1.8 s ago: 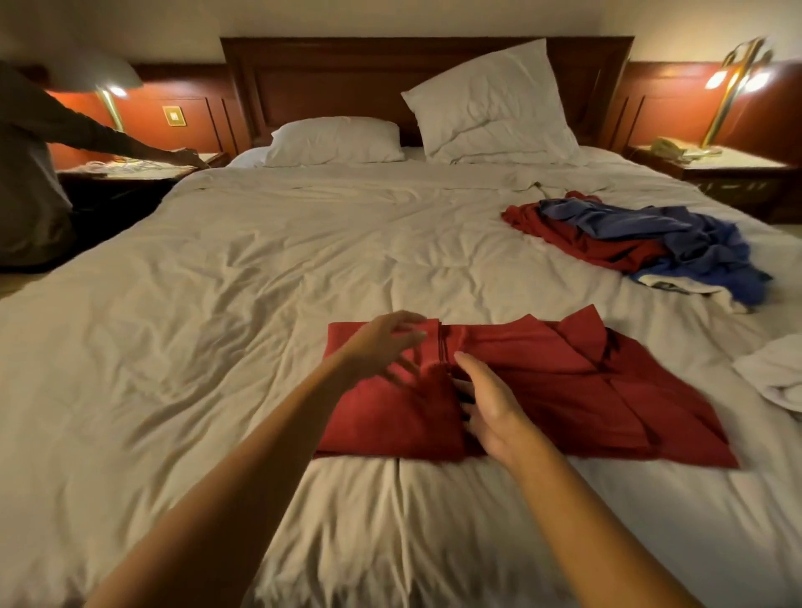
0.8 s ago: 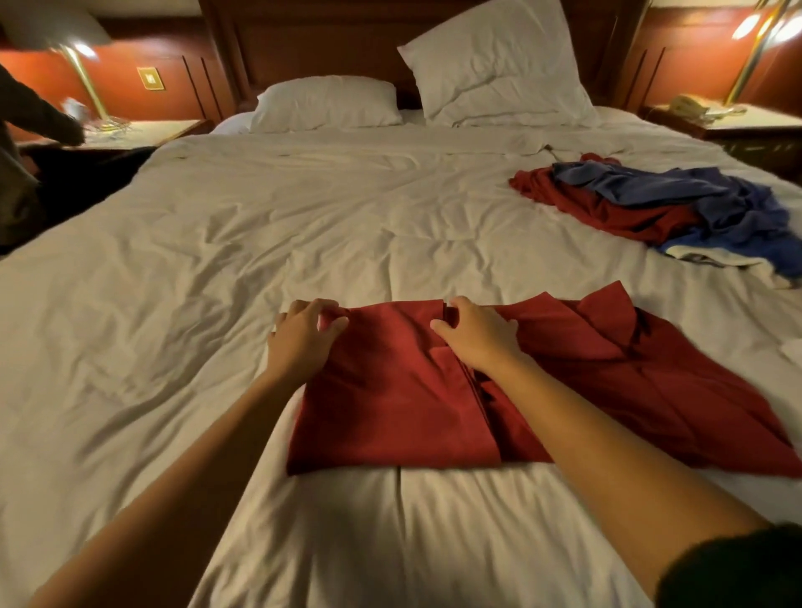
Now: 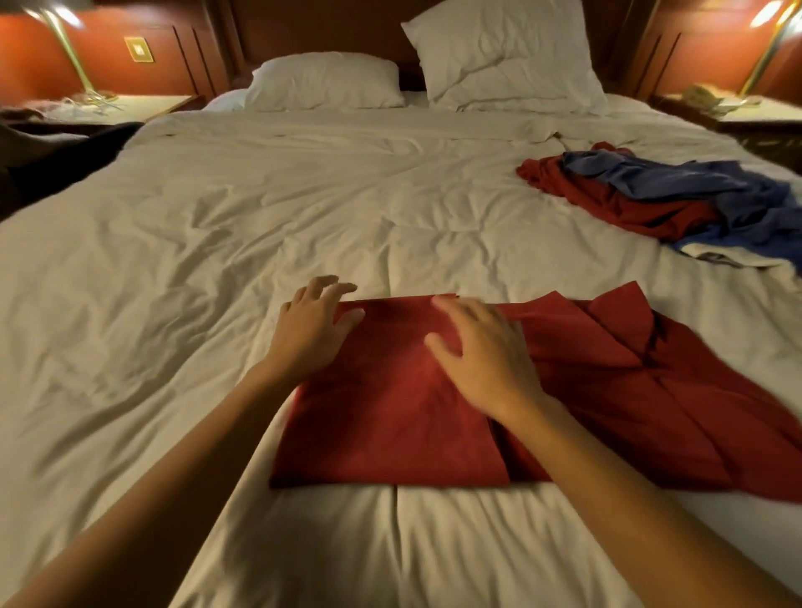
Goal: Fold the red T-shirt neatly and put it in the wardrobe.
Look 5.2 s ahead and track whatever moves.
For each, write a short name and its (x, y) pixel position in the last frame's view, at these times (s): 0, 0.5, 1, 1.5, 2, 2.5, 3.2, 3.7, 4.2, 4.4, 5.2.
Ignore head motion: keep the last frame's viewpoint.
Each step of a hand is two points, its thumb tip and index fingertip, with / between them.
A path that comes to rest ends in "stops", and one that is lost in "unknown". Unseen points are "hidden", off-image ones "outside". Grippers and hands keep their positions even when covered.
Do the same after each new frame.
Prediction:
red polo shirt with plain collar: (533, 395) (537, 397) (525, 393) (523, 393) (511, 387) (359, 420) (371, 404) (425, 321) (433, 393) (438, 397) (432, 389)
left hand: (360, 308)/(354, 284) (371, 358)/(368, 324) (368, 356)/(367, 325) (373, 357)/(368, 326) (346, 314)/(365, 322) (290, 299)/(314, 320) (299, 390)/(328, 298) (375, 216)/(389, 151) (343, 391)/(310, 369) (337, 391)/(307, 368) (339, 333)/(327, 346)
right hand: (428, 333)/(434, 296) (544, 357)/(537, 326) (615, 346)/(659, 344) (597, 349)/(657, 312) (611, 281)/(622, 259) (333, 353)/(347, 318) (390, 326)/(407, 314) (525, 283)/(541, 266) (529, 412)/(542, 386) (545, 407)/(560, 389) (526, 332)/(531, 349)

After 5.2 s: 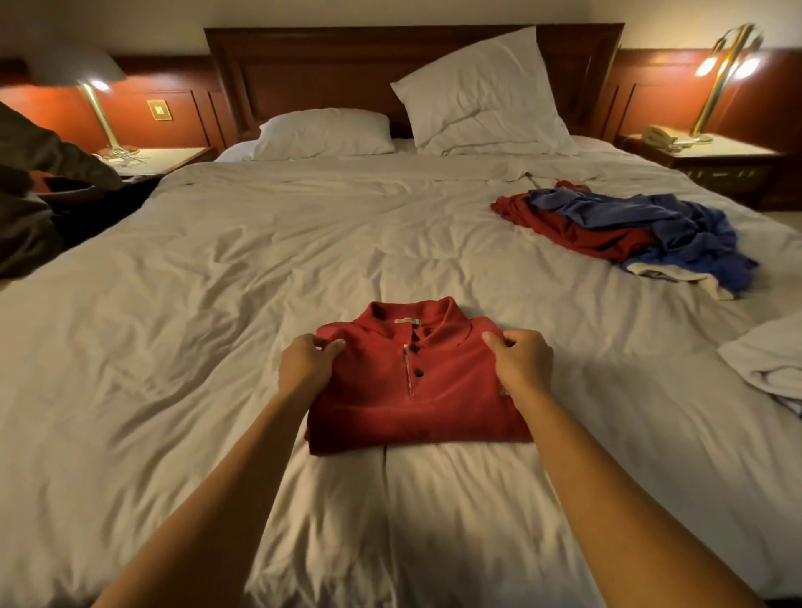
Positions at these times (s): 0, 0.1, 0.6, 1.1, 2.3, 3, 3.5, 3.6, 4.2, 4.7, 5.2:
red polo shirt with plain collar: (414, 379) (417, 376) (413, 383) (415, 382) (413, 387) (407, 394) (407, 398) (407, 399) (415, 401) stops
left hand: (340, 340)/(330, 351) (336, 333)/(327, 340) (383, 375)/(346, 349) (325, 396)/(315, 407) (391, 332)/(365, 311) (355, 291)/(367, 337) (377, 322)/(371, 311) (376, 323)/(372, 319) (366, 308)/(359, 324) (336, 328)/(331, 332) (335, 321)/(331, 323)
right hand: (487, 333)/(493, 348) (500, 335)/(505, 354) (425, 379)/(441, 355) (496, 399)/(510, 388) (439, 334)/(457, 321) (399, 327)/(387, 334) (378, 347)/(385, 340) (382, 347)/(388, 343) (443, 300)/(472, 317) (474, 318)/(476, 322) (476, 316)/(480, 328)

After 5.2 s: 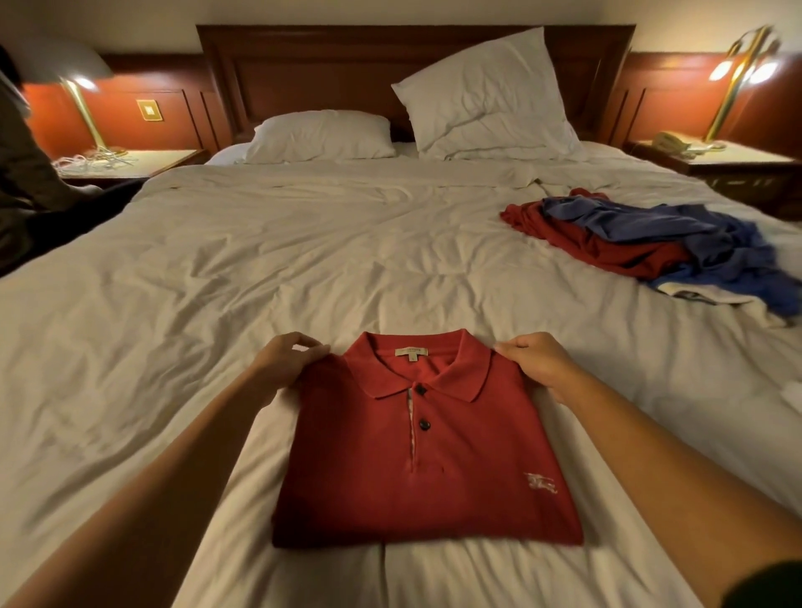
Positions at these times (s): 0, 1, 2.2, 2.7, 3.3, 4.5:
red polo shirt with plain collar: (421, 443) (421, 440) (421, 453) (380, 303) hidden hidden
left hand: (326, 351)/(321, 354) (318, 409)/(302, 389) (385, 372)/(357, 378) (316, 272)/(314, 269) unknown
right hand: (492, 347)/(495, 360) (521, 426)/(534, 407) (453, 367)/(478, 368) (433, 256)/(453, 255) outside unknown

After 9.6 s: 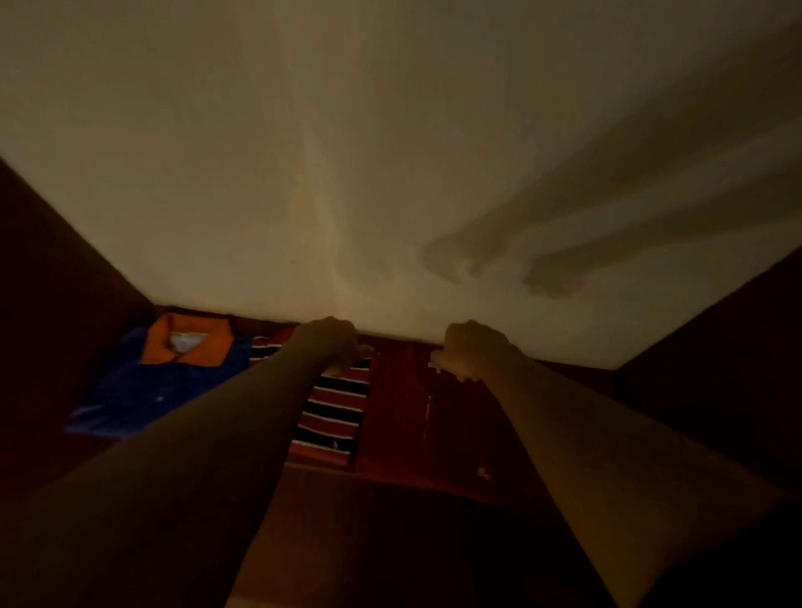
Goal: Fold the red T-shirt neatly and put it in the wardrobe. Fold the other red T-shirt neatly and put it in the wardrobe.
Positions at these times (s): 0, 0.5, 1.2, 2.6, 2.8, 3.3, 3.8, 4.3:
left hand: (370, 349)/(344, 356) outside unknown
right hand: (435, 355)/(459, 365) outside unknown

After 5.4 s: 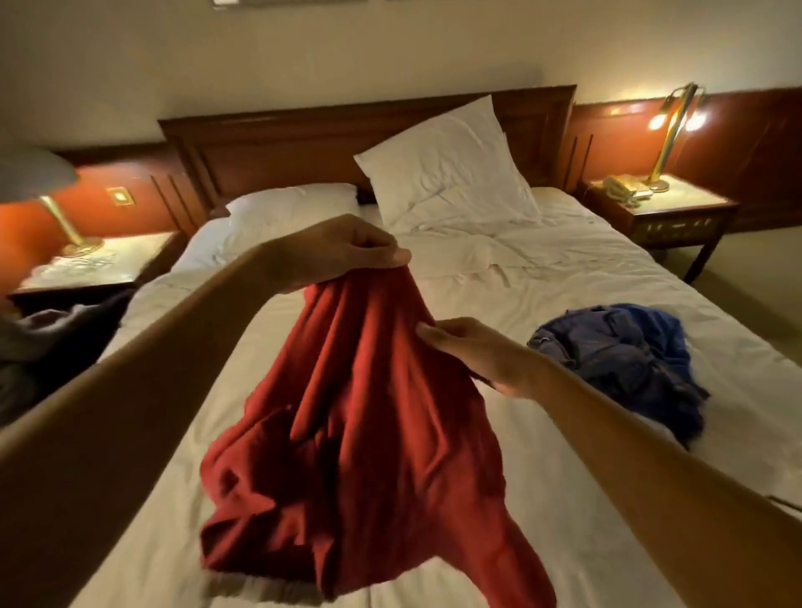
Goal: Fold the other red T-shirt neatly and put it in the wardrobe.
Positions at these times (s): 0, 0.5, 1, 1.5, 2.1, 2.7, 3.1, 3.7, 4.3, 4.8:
red shirt with plaid collar: (370, 439) (222, 457) (303, 497) (427, 512) (410, 598) outside (408, 586) outside outside outside
left hand: (417, 259)/(386, 281) (121, 394)/(127, 386) (247, 398)/(229, 404) (349, 375)/(367, 399) (326, 548)/(320, 526) outside/(439, 587) (385, 514)/(385, 522) outside outside outside
right hand: (418, 333)/(405, 353) (171, 372)/(243, 351) (380, 394)/(437, 360) (471, 345)/(457, 356) (430, 589)/(475, 588) outside/(508, 607) (460, 502)/(488, 535) outside outside outside

